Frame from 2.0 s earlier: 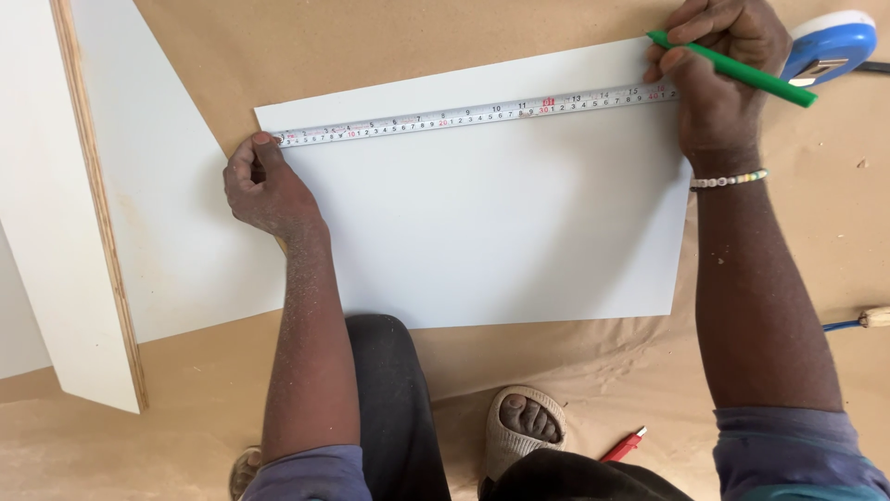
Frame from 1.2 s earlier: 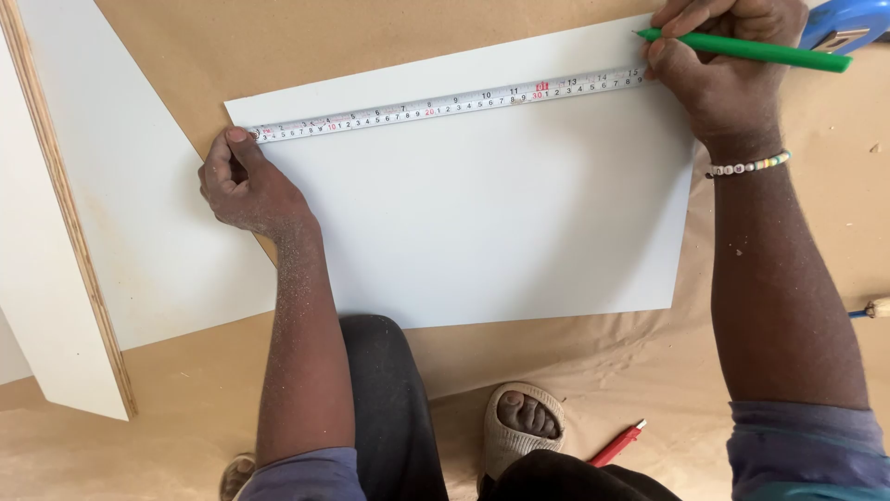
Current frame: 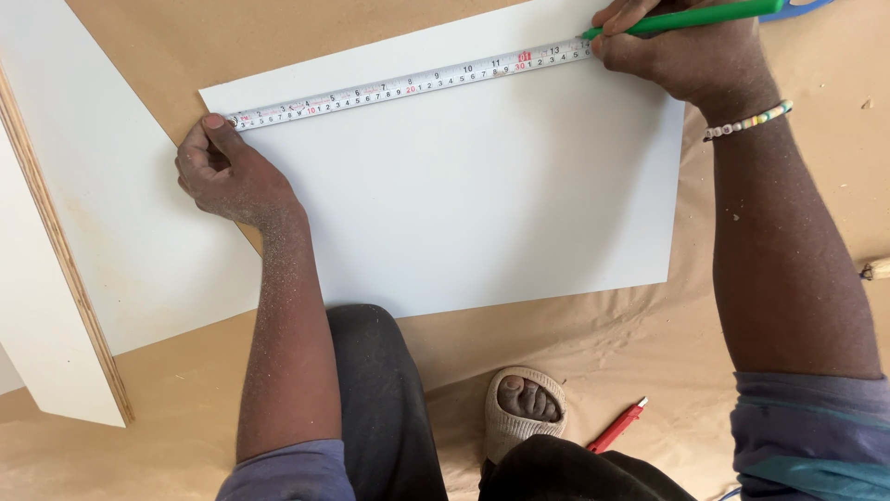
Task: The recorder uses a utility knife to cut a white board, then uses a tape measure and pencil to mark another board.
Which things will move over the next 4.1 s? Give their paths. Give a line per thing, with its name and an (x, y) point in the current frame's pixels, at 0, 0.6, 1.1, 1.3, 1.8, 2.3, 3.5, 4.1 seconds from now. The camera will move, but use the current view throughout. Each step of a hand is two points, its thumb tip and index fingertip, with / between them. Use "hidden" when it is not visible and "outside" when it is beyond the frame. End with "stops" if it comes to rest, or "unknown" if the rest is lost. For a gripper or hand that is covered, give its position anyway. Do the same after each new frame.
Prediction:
blue tape measure: (800, 7) (794, 9) (408, 90) (406, 89) (403, 90) (404, 87) (525, 112) (609, 154)
green pencil: (684, 19) (682, 20) (675, 22) (671, 19) (658, 14) (653, 4) (623, 120) (691, 163)
left hand: (212, 116)/(225, 129) (217, 118)/(229, 131) (214, 124)/(226, 133) (215, 125)/(227, 136) (215, 130)/(225, 138) (219, 129)/(228, 140) (230, 150)/(238, 149) (305, 204)/(282, 180)
right hand: (604, 44)/(617, 33) (604, 44)/(614, 30) (600, 50)/(610, 40) (597, 47)/(607, 37) (593, 43)/(597, 35) (587, 33)/(593, 25) (595, 130)/(578, 107) (663, 157)/(630, 122)

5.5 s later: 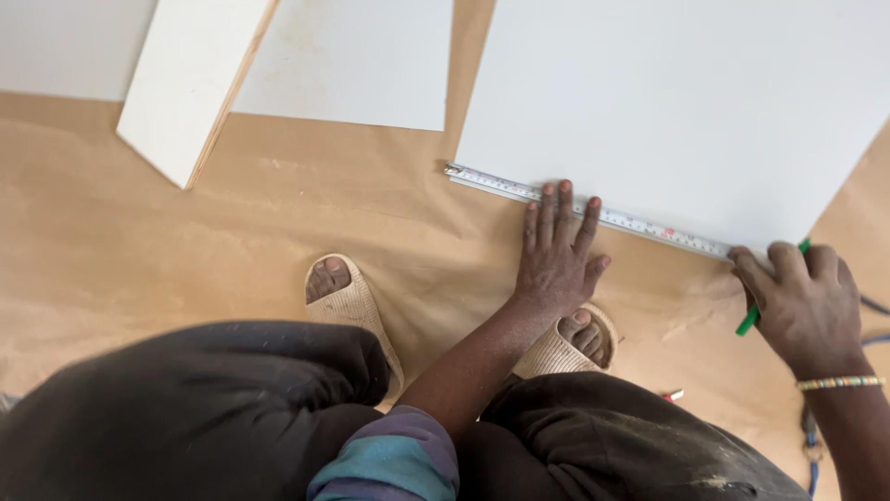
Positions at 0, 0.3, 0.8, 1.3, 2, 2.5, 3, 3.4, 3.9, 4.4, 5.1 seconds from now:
blue tape measure: (723, 250) (741, 252) (682, 248) (746, 244) (874, 269) (868, 279) (863, 281) (856, 286) (854, 288) (852, 287) (867, 296)
green pencil: (762, 303) (763, 296) (696, 281) (698, 245) (795, 269) (798, 282) (788, 282) (779, 284) (774, 287) (773, 285) (791, 294)
left hand: (608, 261)/(593, 200) (613, 259)/(596, 201) (631, 273)/(623, 208) (636, 266)/(624, 205) (641, 280)/(636, 216) (638, 286)/(634, 222) (635, 287)/(630, 225) (632, 290)/(627, 228) stops
right hand: (742, 281)/(744, 258) (740, 276)/(739, 251) (659, 261)/(676, 228) (709, 220)/(705, 184) (746, 252)/(762, 255) (739, 272)/(758, 275) (728, 272)/(749, 276) (722, 273)/(739, 276) (718, 277)/(736, 279) (720, 274)/(740, 279) (735, 284)/(751, 284)

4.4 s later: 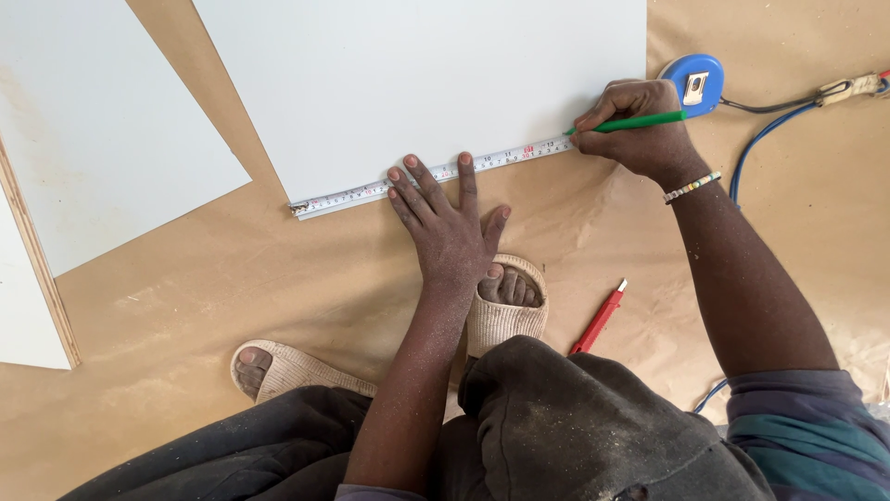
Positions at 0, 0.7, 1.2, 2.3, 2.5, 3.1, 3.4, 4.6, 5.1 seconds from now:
blue tape measure: (693, 85) (707, 87) (708, 90) (705, 96) (703, 95) (701, 93) (701, 93) (703, 94) (685, 63)
green pencil: (626, 122) (647, 121) (646, 123) (648, 126) (646, 125) (644, 128) (645, 127) (646, 128) (645, 110)
right hand: (576, 139)/(593, 135) (595, 139)/(607, 133) (592, 141)/(607, 136) (593, 145)/(608, 140) (592, 144)/(606, 138) (588, 144)/(604, 141) (590, 143)/(606, 139) (592, 141)/(608, 138) (617, 111)/(614, 79)

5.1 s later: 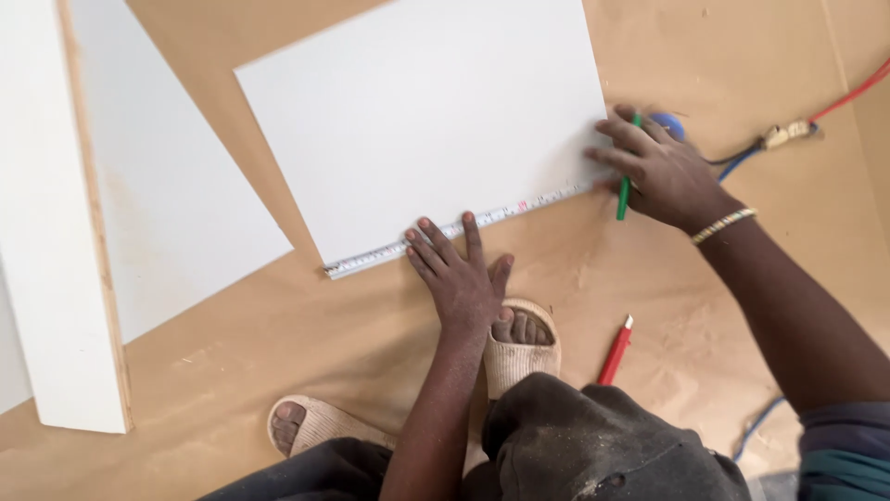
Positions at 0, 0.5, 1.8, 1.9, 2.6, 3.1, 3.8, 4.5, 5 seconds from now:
blue tape measure: (665, 129) (534, 237) hidden hidden (612, 265) (595, 325) stops
green pencil: (629, 167) (540, 254) (614, 189) (627, 218) (604, 267) (139, 261) (512, 347) (466, 215) (471, 224)
long white plywood plank: (56, 209) (56, 209) (56, 209) (56, 209) outside outside (379, 36) outside outside
left hand: (509, 256)/(465, 213) (434, 239)/(432, 207) unknown
right hand: (605, 169)/(599, 144) (516, 262)/(526, 204) (591, 152)/(597, 134) (613, 180)/(618, 162) (559, 256)/(601, 230) (76, 287)/(87, 170) (471, 313)/(487, 272) (436, 189)/(464, 157) (413, 228)/(462, 172)

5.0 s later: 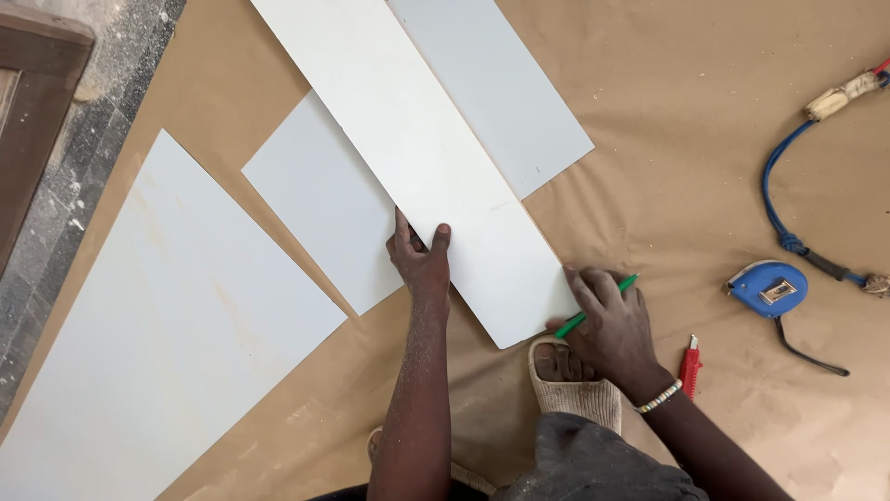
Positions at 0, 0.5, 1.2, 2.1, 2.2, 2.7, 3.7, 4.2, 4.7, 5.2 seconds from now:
blue tape measure: (768, 287) (768, 287) (768, 287) (768, 287) (768, 287) (842, 230) (632, 234) (383, 70) (530, 15) (490, 103)
green pencil: (597, 306) (605, 299) (602, 294) (596, 399) (683, 378) (845, 277) (547, 324) (307, 151) (508, 0) outside
long white plywood plank: (417, 146) (417, 153) (411, 153) (327, 217) (296, 253) (292, 259) (284, 270) stops
left hand: (449, 227)/(399, 205) (457, 234)/(404, 209) (453, 237)/(399, 212) (298, 341)/(305, 364) (239, 366)/(248, 384) unknown
right hand: (549, 323)/(572, 264) (580, 324)/(572, 271) (584, 316)/(575, 264) (580, 408)/(567, 380) (673, 383)/(654, 370) (813, 292)/(851, 245) (549, 368)/(545, 328) (313, 209)/(343, 158) outside outside

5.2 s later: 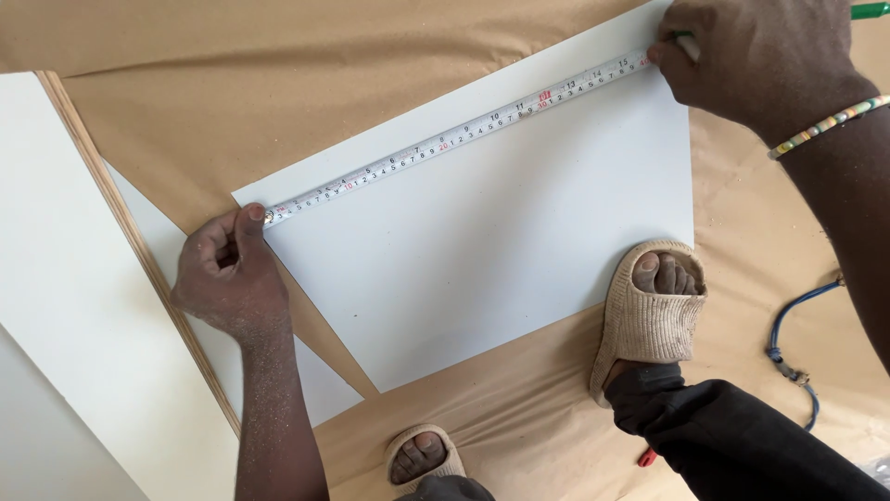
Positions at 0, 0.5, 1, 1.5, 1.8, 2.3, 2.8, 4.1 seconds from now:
blue tape measure: (466, 135) (472, 134) (466, 100) (452, 52) (429, 85) (394, 135) (473, 116) (426, 150)
green pencil: (859, 11) (885, 0) outside outside (693, 23) (648, 119) (583, 99) (500, 235)
left hand: (249, 206)/(242, 218) (260, 202)/(253, 217) (288, 223)/(222, 207) (276, 238)/(210, 215) (397, 293)/(405, 268) (451, 277)/(432, 235) (442, 221)/(381, 168) (432, 227)/(365, 190)
right hand: (666, 54)/(685, 36) (687, 55)/(701, 31) (665, 30)/(686, 17) outside unknown

